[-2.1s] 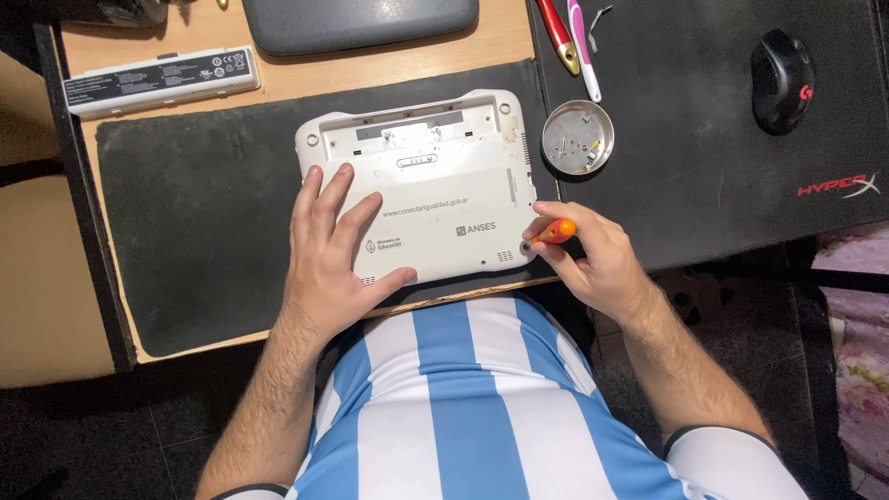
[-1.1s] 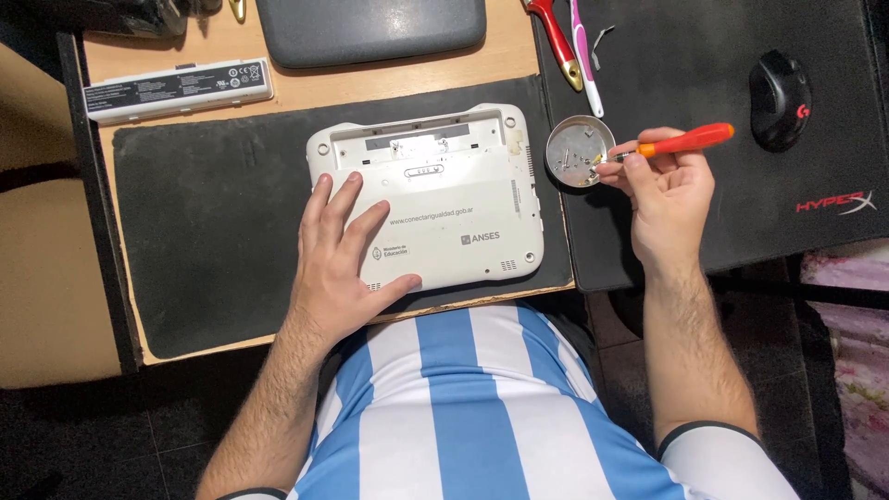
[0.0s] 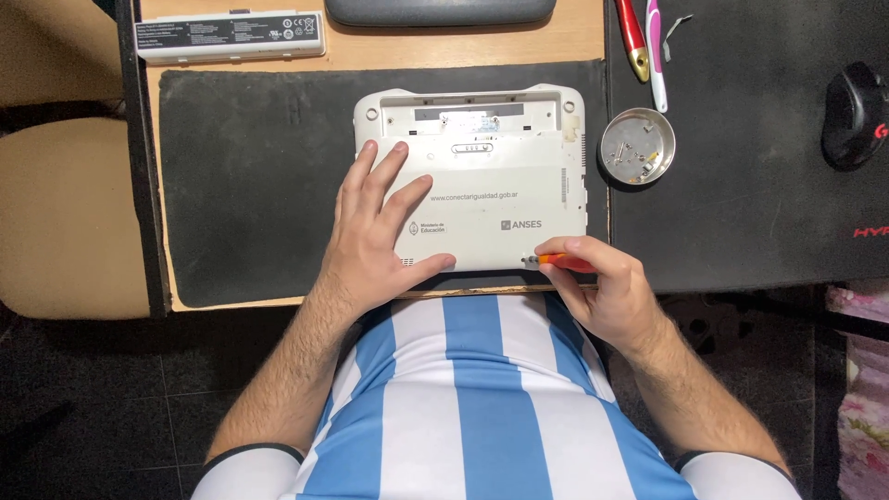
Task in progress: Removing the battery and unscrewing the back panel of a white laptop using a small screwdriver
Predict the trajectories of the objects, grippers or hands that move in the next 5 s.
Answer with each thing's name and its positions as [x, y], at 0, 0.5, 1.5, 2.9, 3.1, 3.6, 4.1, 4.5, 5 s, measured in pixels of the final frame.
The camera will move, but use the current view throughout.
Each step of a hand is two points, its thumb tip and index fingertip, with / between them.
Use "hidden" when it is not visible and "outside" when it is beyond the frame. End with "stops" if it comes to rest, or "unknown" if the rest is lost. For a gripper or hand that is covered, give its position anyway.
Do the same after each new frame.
right hand: [547, 268]/[571, 245] [534, 270]/[534, 261] [568, 294]/[573, 262] [559, 267]/[534, 264] [566, 259]/[526, 250] [554, 276]/[550, 258] [562, 261]/[527, 262] [574, 259]/[529, 267] [526, 289]/[550, 256]

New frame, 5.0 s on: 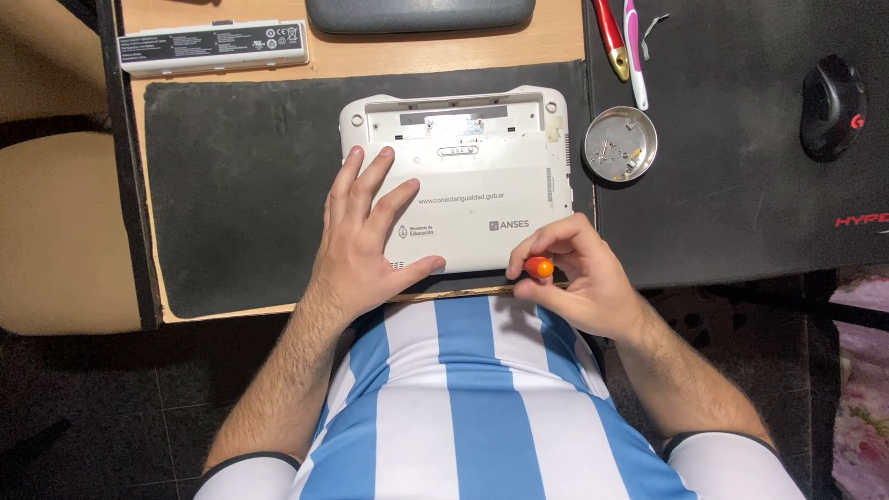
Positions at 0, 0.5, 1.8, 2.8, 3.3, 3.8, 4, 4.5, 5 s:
orange-red screwdriver: [538, 267] [546, 254] [542, 261] [544, 263] [543, 255] [594, 229] [666, 173] [712, 152] [446, 250]
left hand: [441, 262]/[416, 185] [441, 261]/[416, 186] [440, 263]/[414, 186] [441, 263]/[415, 186] [441, 263]/[415, 186] [440, 262]/[415, 187] [441, 263]/[415, 186] [441, 281]/[422, 196] [430, 284]/[416, 202]
right hand: [517, 288]/[539, 254] [533, 259]/[531, 241] [547, 267]/[525, 255] [559, 260]/[529, 264] [525, 263]/[526, 234] [584, 236]/[604, 218] [630, 173]/[655, 161] [682, 138]/[694, 140] [445, 260]/[440, 234]

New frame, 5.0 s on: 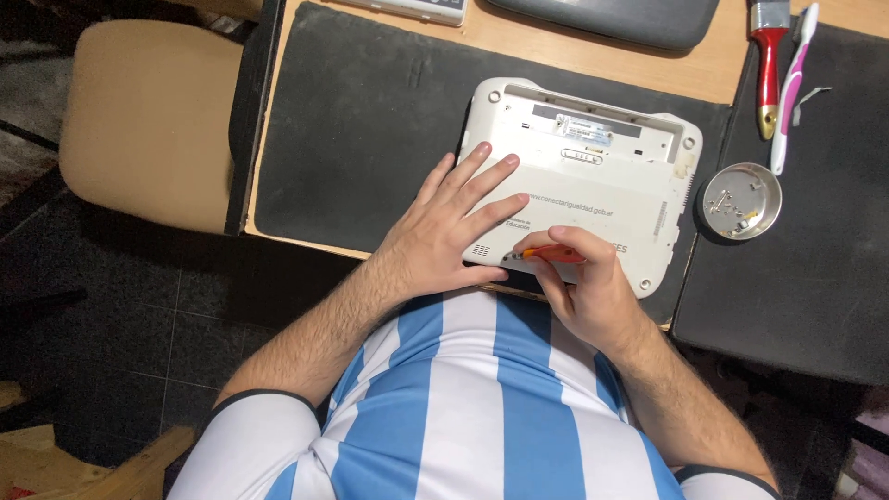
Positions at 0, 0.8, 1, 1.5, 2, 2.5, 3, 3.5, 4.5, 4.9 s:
orange-red screwdriver: [547, 253] [521, 265] [514, 268] [521, 264] [517, 268] [517, 266] [518, 262] [516, 268] [527, 263] [561, 258]
right hand: [537, 262]/[555, 236] [530, 273]/[504, 252] [519, 275]/[500, 254] [535, 260]/[504, 258] [516, 284]/[529, 257] [517, 271]/[501, 266] [522, 260]/[503, 245] [519, 269]/[499, 270] [513, 265]/[509, 250] [545, 263]/[556, 245]

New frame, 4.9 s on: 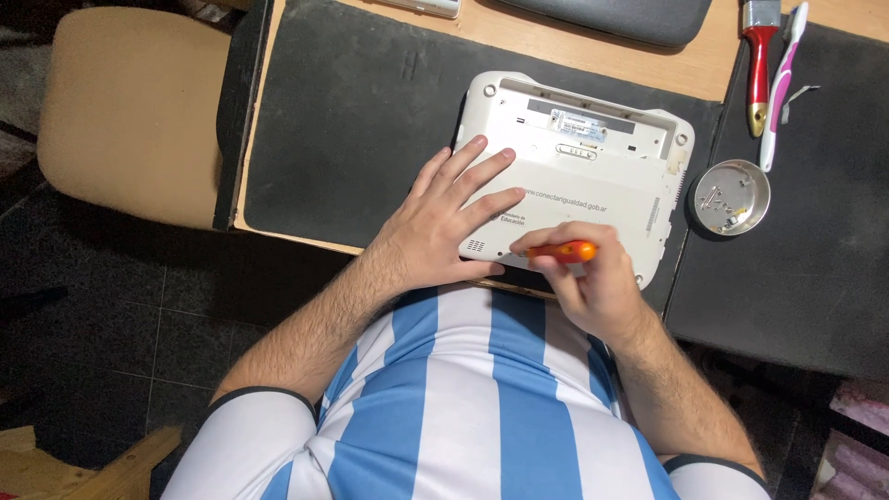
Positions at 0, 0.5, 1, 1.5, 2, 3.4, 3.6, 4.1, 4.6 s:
orange-red screwdriver: [558, 251] [804, 240] [789, 216] [486, 227] [470, 232] [465, 226] [467, 228] [460, 220] [472, 227]
left hand: [500, 270]/[523, 192] [496, 268]/[522, 192] [470, 257]/[485, 177] [474, 261]/[476, 183] stops
right hand: [542, 256]/[553, 238] [760, 221]/[775, 220] [737, 198]/[753, 199] [489, 238]/[476, 198] [471, 237]/[458, 214] [467, 224]/[435, 226] [450, 241]/[454, 225] [467, 206]/[446, 219] [452, 239]/[455, 215]

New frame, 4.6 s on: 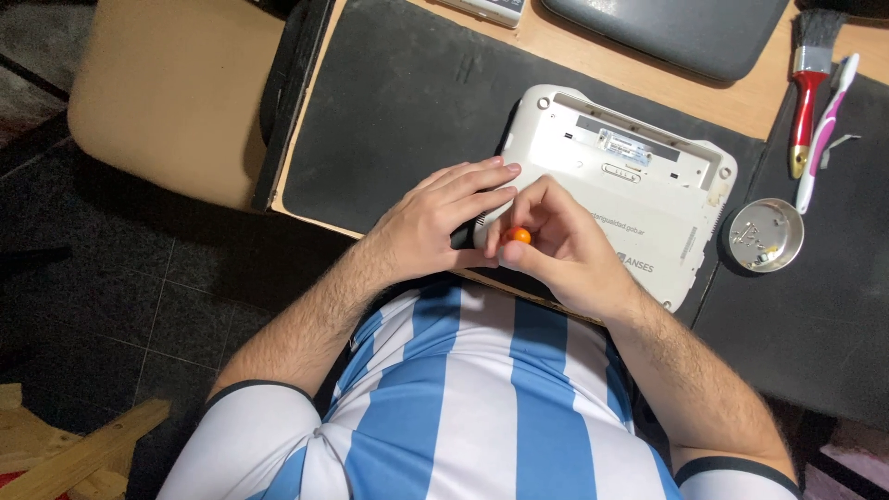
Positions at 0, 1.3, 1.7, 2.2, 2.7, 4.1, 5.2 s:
orange-red screwdriver: [517, 237] [499, 239] [509, 241] [511, 224] [548, 217] [775, 288] [721, 227]
white laptop: [604, 197] [604, 197] [604, 197] [604, 197] [604, 197] [599, 206] [588, 245]
left hand: [507, 269]/[519, 194] [504, 265]/[515, 196] [507, 266]/[519, 193] [505, 269]/[517, 193] [508, 267]/[520, 192] [575, 220]/[559, 134] [565, 244]/[553, 172]
right hand: [496, 248]/[500, 224] [509, 223]/[479, 217] [487, 248]/[496, 224] [497, 235]/[494, 201] [532, 223]/[539, 201] [759, 274]/[740, 267] [687, 219]/[728, 215]

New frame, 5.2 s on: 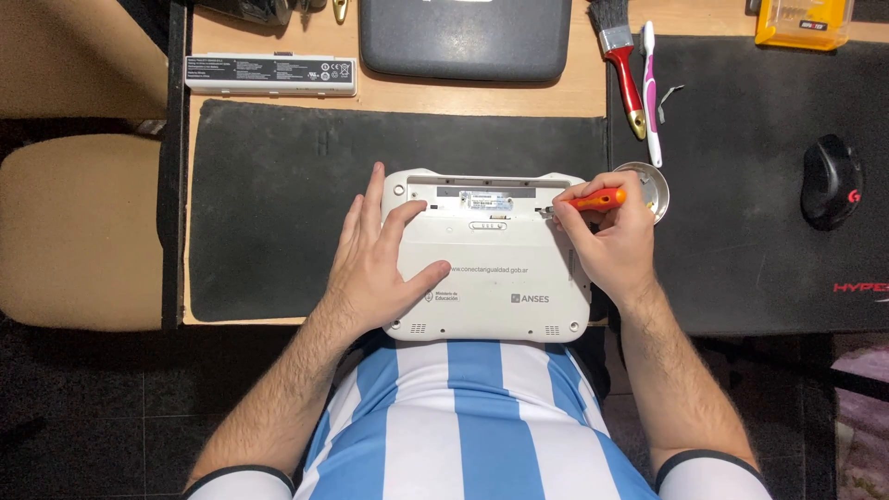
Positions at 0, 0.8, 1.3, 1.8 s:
orange-red screwdriver: [586, 203] [581, 214] [493, 195] [482, 198]
right hand: [558, 206]/[587, 191] [552, 207]/[559, 202] [474, 205]/[480, 192] [464, 209]/[468, 194]

